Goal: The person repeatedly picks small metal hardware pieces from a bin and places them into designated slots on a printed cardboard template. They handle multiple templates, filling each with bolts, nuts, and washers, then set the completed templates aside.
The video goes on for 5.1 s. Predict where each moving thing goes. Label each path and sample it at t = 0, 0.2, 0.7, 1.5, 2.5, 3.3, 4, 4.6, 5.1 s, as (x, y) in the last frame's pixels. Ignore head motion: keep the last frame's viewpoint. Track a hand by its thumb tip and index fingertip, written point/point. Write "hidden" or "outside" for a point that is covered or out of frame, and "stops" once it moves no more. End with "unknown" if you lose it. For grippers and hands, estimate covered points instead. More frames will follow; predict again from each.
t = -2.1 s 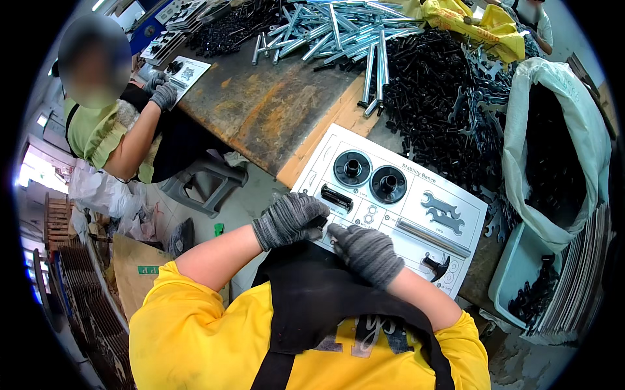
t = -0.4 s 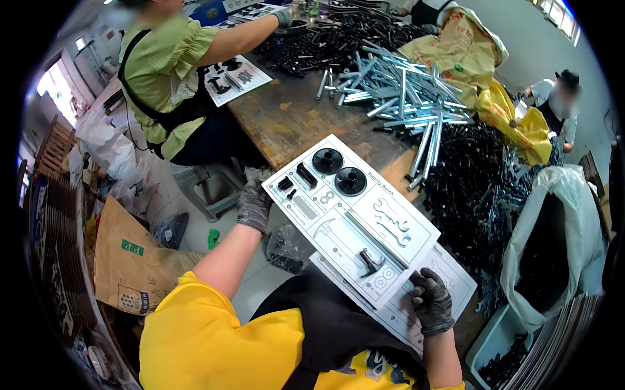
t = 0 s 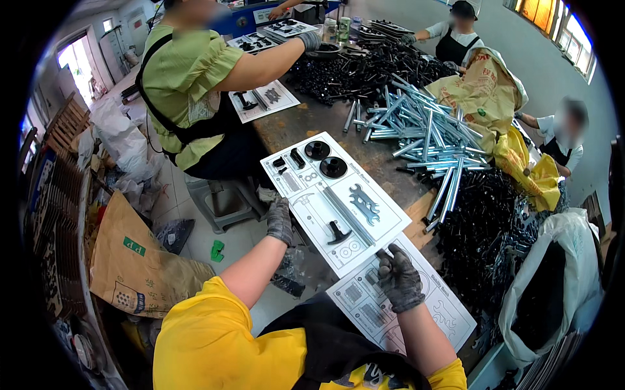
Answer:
printed cardboard template: (335, 203) (326, 182) (327, 177) (309, 164) stops
silver metal rod: hidden hidden hidden hidden (433, 324) (422, 331) stops
left hand: (286, 196)/(284, 188) (279, 177)/(276, 172) (276, 151)/(260, 134) (383, 175)/(385, 159) (420, 320)/(426, 312) (400, 310)/(412, 304) (401, 304)/(413, 296) (404, 301)/(411, 293) (428, 307)/(439, 301)
right hand: (395, 254)/(390, 246) (381, 226)/(375, 222) (391, 246)/(384, 239) (434, 323)/(434, 315) outside (421, 359)/(427, 354) (410, 367)/(424, 354) (411, 358)/(420, 349) (471, 335)/(485, 331)

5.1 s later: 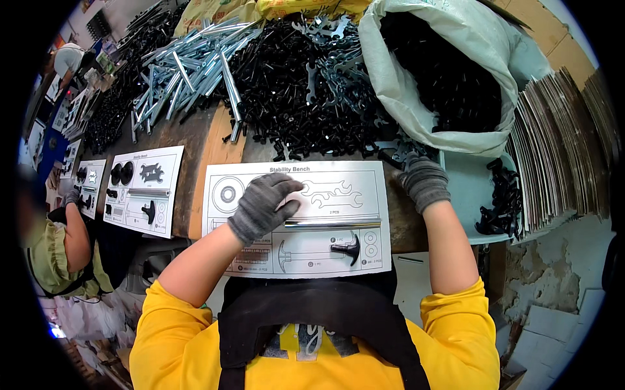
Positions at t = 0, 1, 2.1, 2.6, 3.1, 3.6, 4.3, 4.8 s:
flat steel wrench: hidden hidden (312, 179) (330, 187) (327, 189) (328, 188) (323, 190) (323, 190)
flat steel wrench: (398, 158) (423, 177) (326, 206) (336, 201) stops
left hand: (296, 203)/(300, 187) (386, 144)/(382, 139) (292, 190)/(299, 177) (305, 194)/(317, 182) (303, 195)/(315, 185) (301, 198)/(310, 183) (307, 193)/(310, 184) (306, 157)/(311, 144)
right hand: (397, 175)/(411, 158) (427, 199)/(430, 184) (349, 209)/(353, 192) (355, 203)/(360, 188) (354, 205)/(359, 189) (401, 139)/(406, 124) (424, 78)/(427, 80) (320, 144)/(313, 139)

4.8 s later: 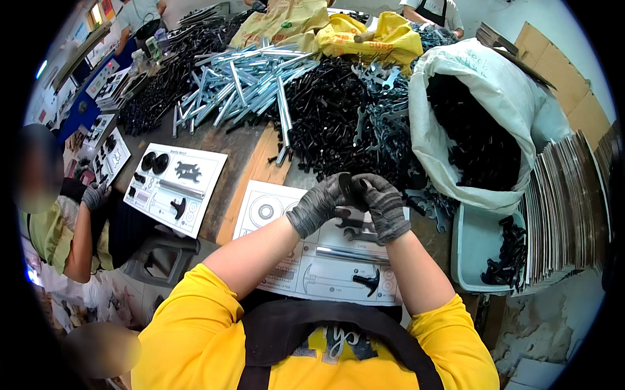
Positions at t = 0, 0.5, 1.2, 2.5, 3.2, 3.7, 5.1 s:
black round disc: (346, 187) (272, 206) (263, 212) stops
black round disc: (358, 189) (354, 187) (298, 208) (300, 222) stops
bunch of long black bolts: hidden hidden hidden hidden (316, 166) (278, 249) (264, 244)
left hand: (344, 192)/(349, 182) (279, 204)/(281, 182) (261, 218)/(264, 196) (301, 155)/(308, 149) (248, 195)/(253, 183) (245, 246)/(235, 243) (255, 252)/(256, 239)
right hand: (360, 183)/(354, 178) (346, 192)/(351, 171) (307, 232)/(305, 219) (345, 112)/(346, 102) (332, 156)/(324, 149) (290, 259)/(288, 248) (277, 253)/(281, 242)

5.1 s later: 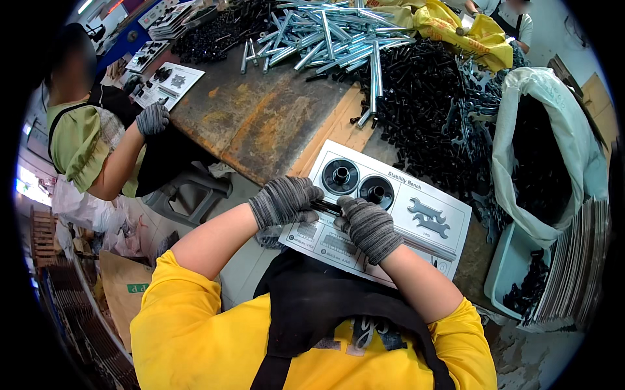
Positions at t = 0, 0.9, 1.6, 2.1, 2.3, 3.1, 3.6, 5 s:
left hand: (314, 212)/(318, 199) (388, 146)/(395, 140) (381, 141)/(388, 131) (396, 156)/(394, 150) (394, 155)/(395, 150) (299, 232)/(308, 213) (306, 240)/(315, 220) (301, 248)/(306, 215)
right hand: (339, 220)/(345, 208) (401, 166)/(397, 160) (426, 161)/(423, 153) (430, 187)/(433, 167) (425, 193)/(425, 175) (308, 241)/(311, 233) (319, 245)/(324, 235) (458, 259)/(460, 248)

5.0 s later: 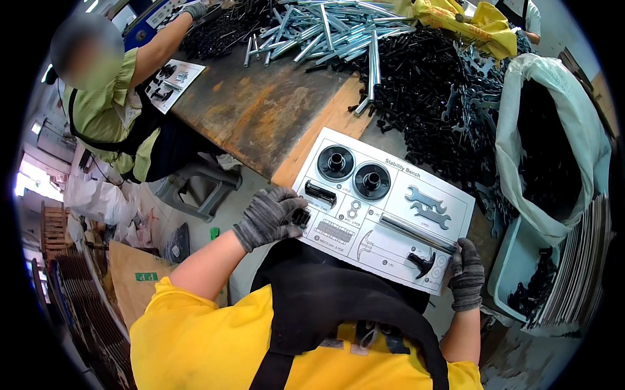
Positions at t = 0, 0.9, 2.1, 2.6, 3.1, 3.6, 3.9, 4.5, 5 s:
printed cardboard template: (377, 212) (370, 207) (244, 127) (231, 115) stops
silver metal rod: hidden hidden hidden hidden hidden (380, 114) (403, 233) (407, 227) (408, 229)
bunch of short black bolts: (301, 217) (182, 117) stops
left hand: (297, 235)/(302, 202) (276, 219)/(280, 213) (209, 151)/(215, 144) (218, 120)/(206, 113) (378, 78)/(363, 70) (363, 130)/(363, 127) (390, 231)/(392, 220) (382, 222)/(382, 210) (366, 215)/(370, 199)
right hand: (459, 253)/(462, 241) (457, 251)/(456, 237) (339, 203)/(334, 186) (436, 206)/(436, 198) (430, 203)/(431, 194) (488, 239)/(491, 230) (521, 287)/(528, 283) (525, 269)/(528, 264) (413, 260)/(421, 252)

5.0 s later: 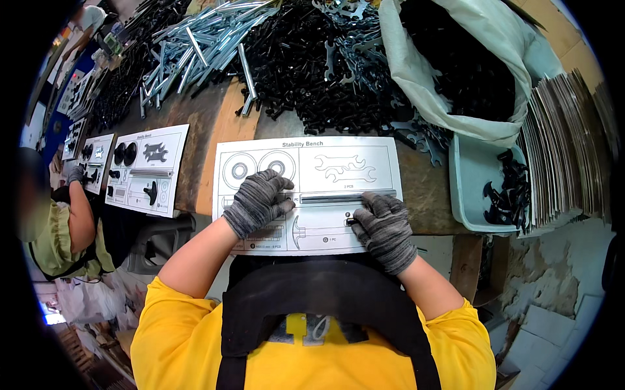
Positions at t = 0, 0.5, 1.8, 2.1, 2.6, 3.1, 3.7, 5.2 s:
flat steel wrench: hidden hidden hidden hidden (361, 145) (341, 160) (337, 166) (340, 168)
flat steel wrench: hidden hidden (415, 152) (415, 160) (360, 174) (348, 178) (344, 176) (352, 180)
left hand: (291, 204)/(289, 187) (291, 202)/(289, 188) (404, 133)/(403, 119) (402, 135)/(403, 118) (354, 152)/(360, 136) (319, 169)/(330, 156) (316, 172)/(328, 159) (300, 160)/(302, 152)
right hand: (359, 226)/(362, 215) (354, 235)/(358, 225) (418, 171)/(422, 155) (414, 176)/(417, 167) (369, 179)/(369, 172) (362, 181)/(363, 171) (359, 179)/(360, 166) (446, 81)/(451, 79)

